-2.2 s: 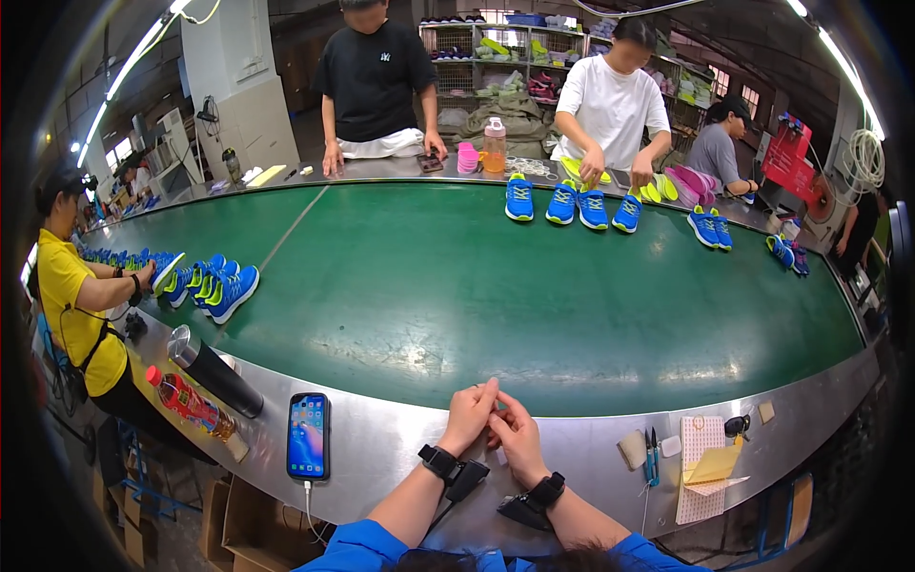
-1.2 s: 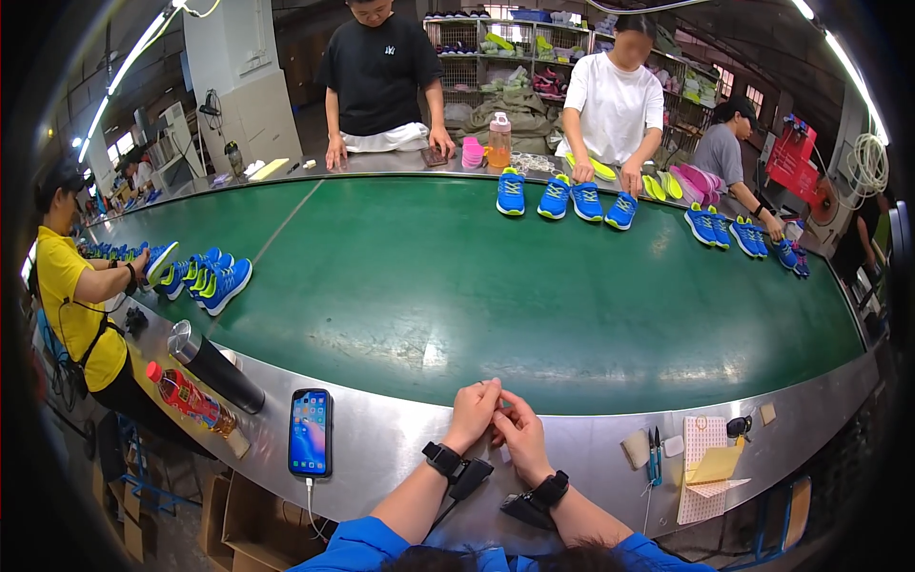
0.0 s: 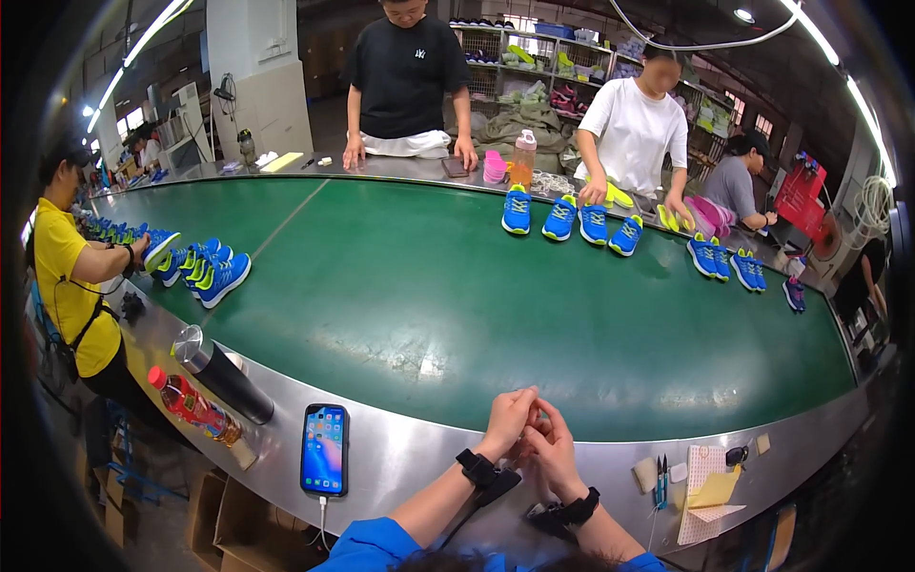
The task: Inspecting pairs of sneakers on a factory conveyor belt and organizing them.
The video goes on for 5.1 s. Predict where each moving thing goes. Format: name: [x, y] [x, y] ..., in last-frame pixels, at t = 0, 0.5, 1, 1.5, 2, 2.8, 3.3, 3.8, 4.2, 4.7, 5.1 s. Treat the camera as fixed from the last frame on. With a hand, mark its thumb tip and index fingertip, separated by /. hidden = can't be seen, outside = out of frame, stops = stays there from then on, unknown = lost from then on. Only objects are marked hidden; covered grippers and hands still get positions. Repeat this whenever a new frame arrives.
blue sneaker with lime lining: [516, 212] [516, 212] [516, 212] [520, 212] [543, 379] [528, 374] [526, 373] [514, 374] stops
blue sneaker with lime lining: [559, 219] [559, 219] [559, 219] [560, 216] [505, 351] [499, 350] [491, 349] [484, 340] [494, 344] [473, 339] [462, 353]
left hand: [531, 386]/[533, 412] [515, 353]/[521, 369] [527, 365]/[528, 374] [530, 373]/[530, 377] [451, 335]/[441, 326] [484, 365]/[474, 337] [477, 367]/[469, 341] [472, 358]/[464, 335] [478, 369]/[464, 341] [469, 362]/[453, 337] [448, 366]/[434, 338]
right hand: [529, 426]/[533, 400] [527, 290]/[518, 281] [521, 230]/[525, 221] [526, 226]/[542, 221] [568, 332]/[564, 316] [534, 392]/[547, 385] [534, 395]/[543, 385] unknown

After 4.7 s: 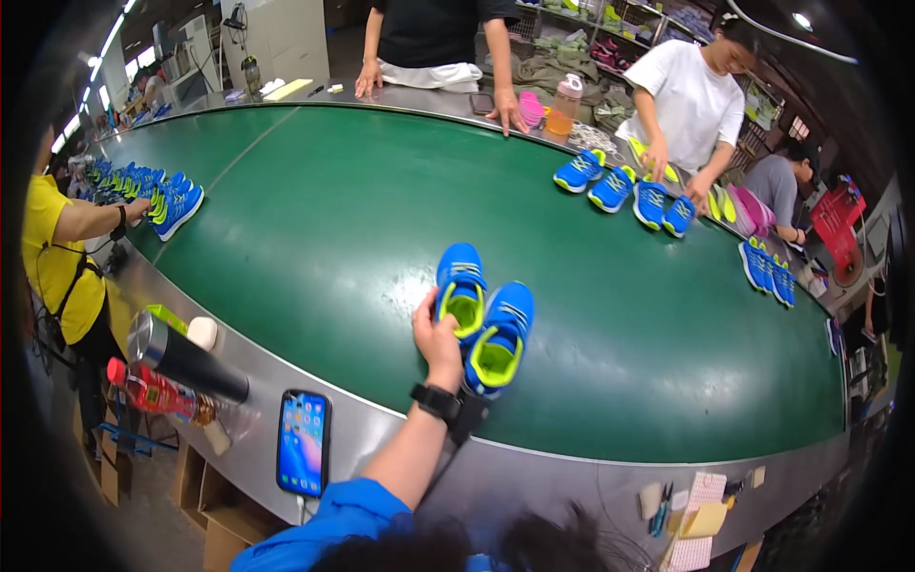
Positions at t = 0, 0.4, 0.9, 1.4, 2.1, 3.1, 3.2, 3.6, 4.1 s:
blue sneaker with lime lining: [500, 337] [500, 337] [500, 337] [500, 337] [500, 337] [595, 543] [580, 545] [576, 541] [536, 509]
blue sneaker with lime lining: [459, 292] [445, 309] [458, 327] [434, 305] [440, 319] [479, 481] [476, 491] [476, 489] [474, 477]
left hand: [449, 320]/[435, 289] [424, 323]/[413, 289] [441, 353]/[432, 323] [421, 325]/[413, 297] [436, 355]/[412, 326] [442, 564]/[457, 533] [447, 564]/[460, 537] [464, 566]/[445, 528] outside/[468, 540]

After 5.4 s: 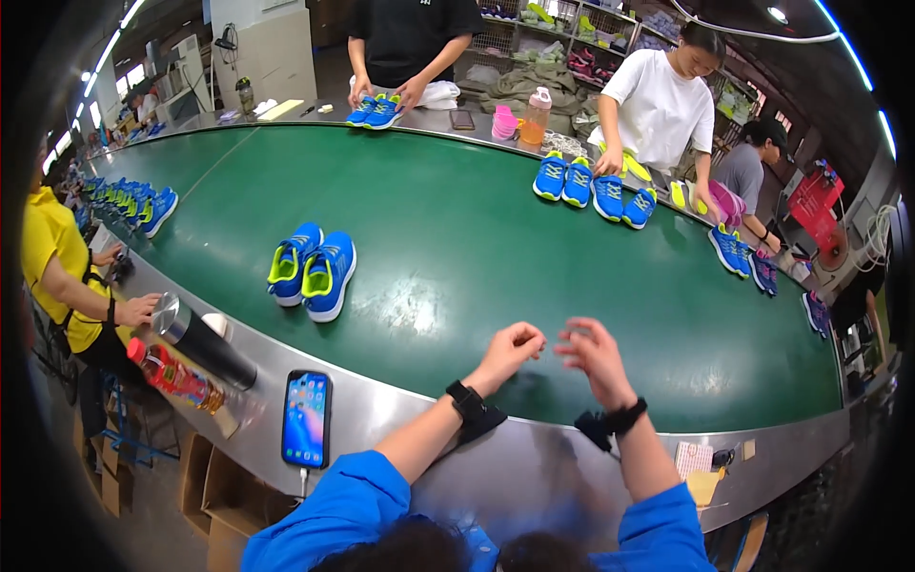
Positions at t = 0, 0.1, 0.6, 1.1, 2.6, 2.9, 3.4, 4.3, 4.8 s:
blue sneaker with lime lining: [550, 177] [550, 177] [555, 174] [530, 280] [579, 324] [570, 309] [588, 292] [594, 282] [580, 294]
blue sneaker with lime lining: [578, 184] [578, 184] [582, 179] [510, 231] [505, 283] [533, 293] [538, 283] [545, 269] [536, 284]
left hand: [542, 341]/[542, 341] [543, 343]/[541, 347] [559, 372]/[552, 369] [481, 307]/[472, 302] [488, 299]/[461, 283] [510, 308]/[507, 290] [517, 305]/[537, 303] [532, 305]/[517, 277] [499, 294]/[509, 286]
right hand: [575, 336]/[570, 325] [583, 284]/[584, 271] [561, 187]/[584, 188] [581, 276]/[577, 257] [589, 346]/[587, 331] [574, 328]/[585, 314] [593, 322]/[581, 307] [605, 317]/[616, 300] [615, 315]/[602, 306]

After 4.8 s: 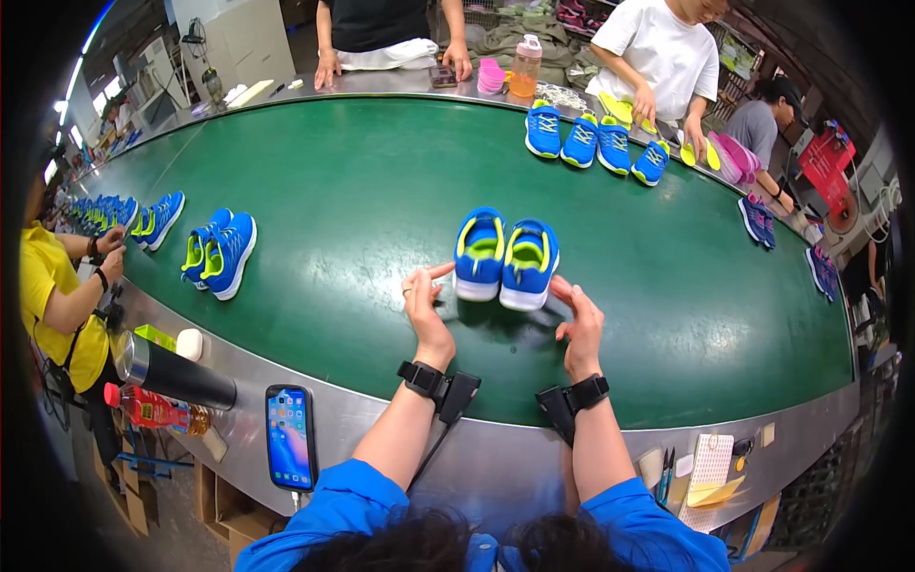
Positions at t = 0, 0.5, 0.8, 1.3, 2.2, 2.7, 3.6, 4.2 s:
blue sneaker with lime lining: [529, 263] [524, 254] [470, 228] [259, 233] stops
blue sneaker with lime lining: [479, 253] [470, 256] [422, 218] [224, 243] stops
blue sneaker with lime lining: [543, 130] [543, 130] [543, 130] [543, 130] [512, 132] [468, 182] [531, 277] [567, 260]
blue sneaker with lime lining: [579, 142] [579, 142] [579, 142] [579, 142] [551, 134] [492, 149] [466, 252] [505, 241]
left hand: [423, 273]/[440, 261] [411, 273]/[429, 273] [404, 279]/[414, 280] [407, 284]/[418, 286] [487, 299]/[496, 306] [452, 286]/[456, 289] [460, 293]/[462, 261] [489, 307]/[478, 249]
right hand: [574, 289]/[560, 277] [466, 309]/[488, 280] [404, 241]/[435, 224] [344, 212]/[352, 184] [528, 151]/[547, 145] [511, 197]/[514, 183] [551, 296]/[538, 298] [581, 291]/[567, 278]

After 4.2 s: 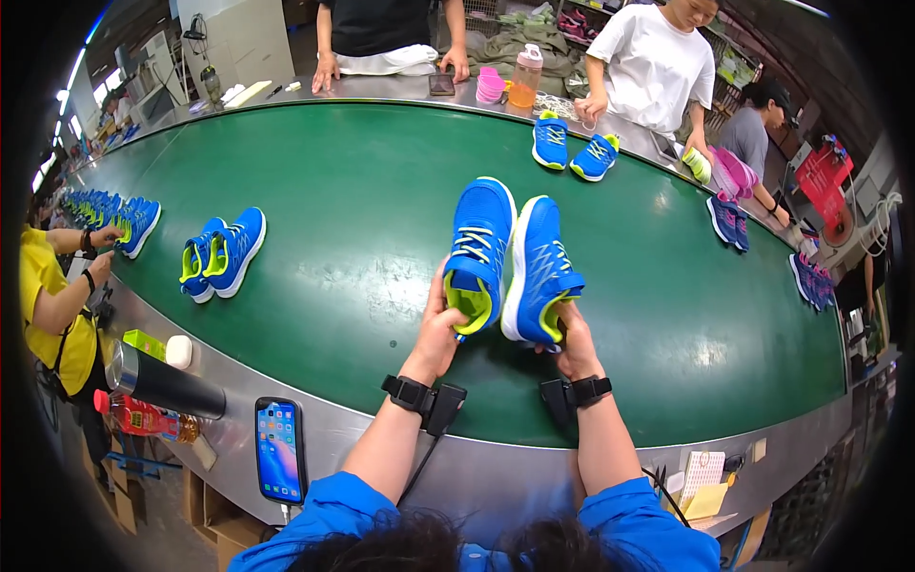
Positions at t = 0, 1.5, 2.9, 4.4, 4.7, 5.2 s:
blue sneaker with lime lining: [542, 272] [543, 292] [284, 243] [258, 246] stops
blue sneaker with lime lining: [479, 255] [495, 289] [236, 256] [221, 254] stops
blue sneaker with lime lining: [550, 142] [550, 142] [550, 142] [485, 235] [523, 330] [531, 316]
blue sneaker with lime lining: [595, 157] [595, 157] [595, 157] [499, 180] [492, 271] [481, 283]
left hand: [463, 318]/[455, 261] [436, 288]/[449, 291] [441, 286]/[444, 273] [431, 303]/[435, 302] [438, 292]/[424, 273] [466, 310]/[454, 286]
right hand: [556, 302]/[544, 289] [568, 312]/[577, 291] [221, 294]/[233, 246] [540, 242]/[534, 218] [604, 314]/[605, 303] [548, 332]/[549, 313]

